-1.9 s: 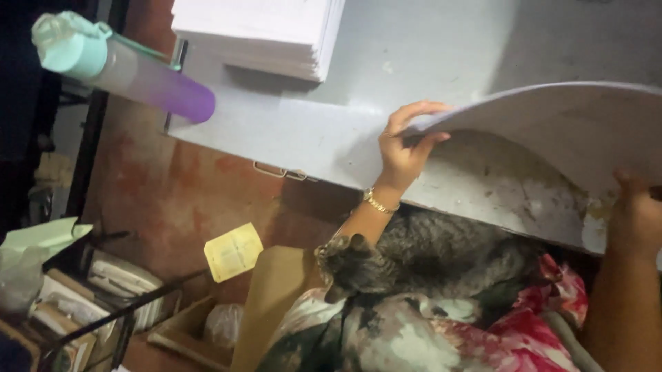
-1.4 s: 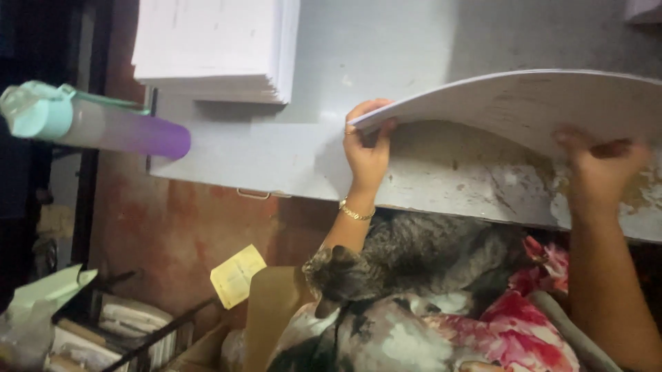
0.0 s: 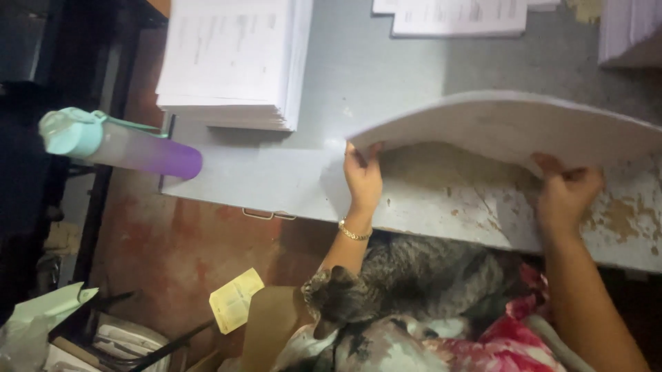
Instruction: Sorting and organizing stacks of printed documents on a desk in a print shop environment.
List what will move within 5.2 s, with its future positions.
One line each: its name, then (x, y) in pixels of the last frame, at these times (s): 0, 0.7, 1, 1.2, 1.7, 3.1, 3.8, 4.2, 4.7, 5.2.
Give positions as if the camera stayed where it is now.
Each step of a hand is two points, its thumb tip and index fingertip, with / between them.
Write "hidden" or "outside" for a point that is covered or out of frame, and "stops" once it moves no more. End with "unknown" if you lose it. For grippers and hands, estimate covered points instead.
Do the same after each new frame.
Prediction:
batch of printed sheets: (502, 124) (477, 84) (476, 96) (481, 96) (470, 166) (467, 155) stops
left hand: (375, 144)/(370, 137) (391, 146)/(384, 131) (398, 146)/(380, 134) (348, 141)/(374, 127) (408, 154)/(401, 143) (403, 150)/(398, 137) (402, 148)/(401, 137) (402, 149)/(400, 136) (399, 148)/(399, 134) (407, 146)/(402, 135)
right hand: (539, 153)/(556, 148) (549, 130)/(566, 120) (463, 154)/(479, 141) (502, 145)/(517, 129) (527, 165)/(539, 153) (532, 151)/(539, 132) (536, 149)/(534, 132) (549, 147)/(547, 127) (539, 154)/(533, 138) (512, 156)/(522, 149)

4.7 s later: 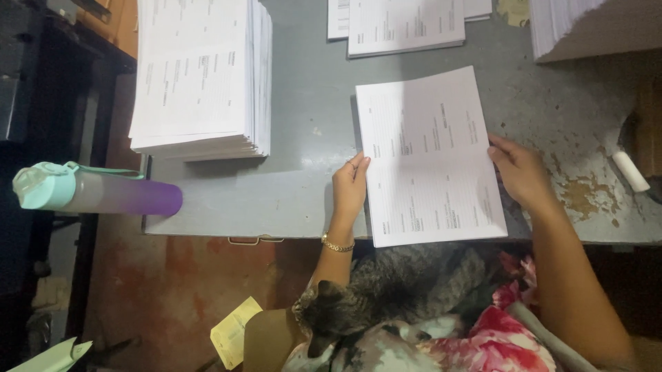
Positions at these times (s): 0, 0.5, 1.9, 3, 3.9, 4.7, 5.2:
right hand: (492, 150)/(487, 135) (468, 155)/(477, 146) (469, 152)/(479, 145) (473, 160)/(485, 143) (478, 157)/(493, 140) (476, 153)/(482, 147) (459, 141)/(476, 137)

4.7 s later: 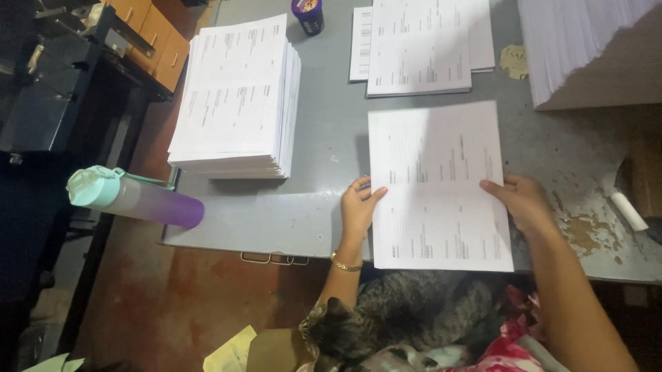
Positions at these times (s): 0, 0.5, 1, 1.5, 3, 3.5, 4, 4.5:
batch of printed sheets: (439, 186) (428, 178) (411, 179) (400, 183) (396, 192) stops
left hand: (386, 190)/(372, 178) (379, 186)/(372, 170) (405, 201)/(402, 180) (403, 192)/(403, 176) (385, 193)/(396, 183) (383, 190)/(400, 209) (383, 190)/(394, 178) (392, 197)/(391, 179)
right hand: (481, 185)/(487, 180) (466, 173)/(482, 171) (449, 172)/(465, 168) (433, 178)/(449, 173) (389, 230)/(398, 175) stops

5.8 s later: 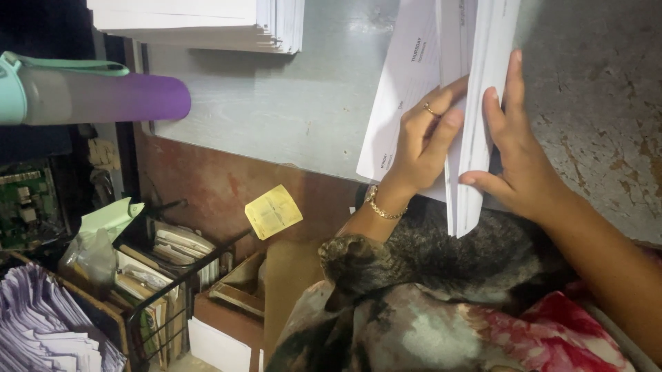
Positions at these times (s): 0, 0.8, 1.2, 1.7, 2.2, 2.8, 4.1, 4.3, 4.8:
left hand: (458, 111)/(474, 74) (450, 102)/(428, 50) (469, 117)/(474, 79) (458, 105)/(460, 66) (470, 115)/(474, 77) (453, 101)/(433, 46) (467, 112)/(467, 72) (467, 110)/(466, 71) (446, 102)/(459, 71)

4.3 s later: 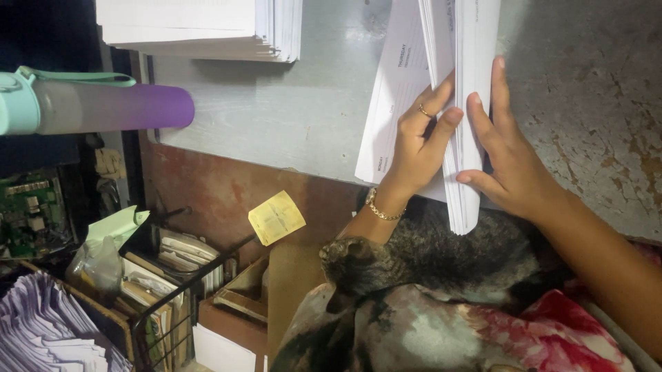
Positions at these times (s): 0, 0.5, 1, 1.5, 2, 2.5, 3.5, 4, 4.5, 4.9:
batch of printed sheets: (464, 112) (460, 110) (463, 110) (462, 110) (463, 110) (460, 110) (474, 96) (492, 73) outside outside
left hand: (458, 112)/(456, 74) (438, 104)/(449, 74) (454, 108)/(453, 66) (452, 107)/(450, 67) (452, 106)/(449, 66) (453, 107)/(457, 71) (449, 100)/(433, 54) (448, 103)/(460, 51) (445, 103)/(374, 44) (434, 94)/(432, 74)
right hand: (451, 176)/(471, 96) (451, 179)/(467, 97) (450, 177)/(468, 98) (452, 177)/(470, 97) (454, 178)/(472, 95) (451, 179)/(467, 99) (479, 162)/(537, 77) (520, 120)/(526, 77) (586, 107)/(634, 76) outside

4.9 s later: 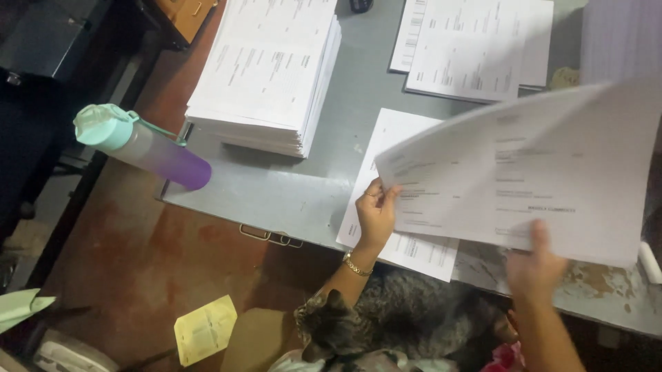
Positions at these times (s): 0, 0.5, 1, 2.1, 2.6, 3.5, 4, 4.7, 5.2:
batch of printed sheets: (517, 176) (503, 213) (518, 198) (523, 198) (518, 207) (502, 16) (476, 24) (474, 30) (455, 28)
left hand: (399, 188)/(397, 178) (400, 193)/(399, 181) (406, 191)/(395, 176) (385, 193)/(384, 179) (380, 193)/(377, 179) (412, 191)/(415, 181) stops
right hand: (538, 223)/(531, 229) (545, 241)/(559, 212) (538, 222)/(586, 207) (531, 218)/(552, 212) (524, 228)/(554, 212) (552, 50)/(563, 49) (536, 53)/(552, 52) (541, 51)/(562, 43) unknown

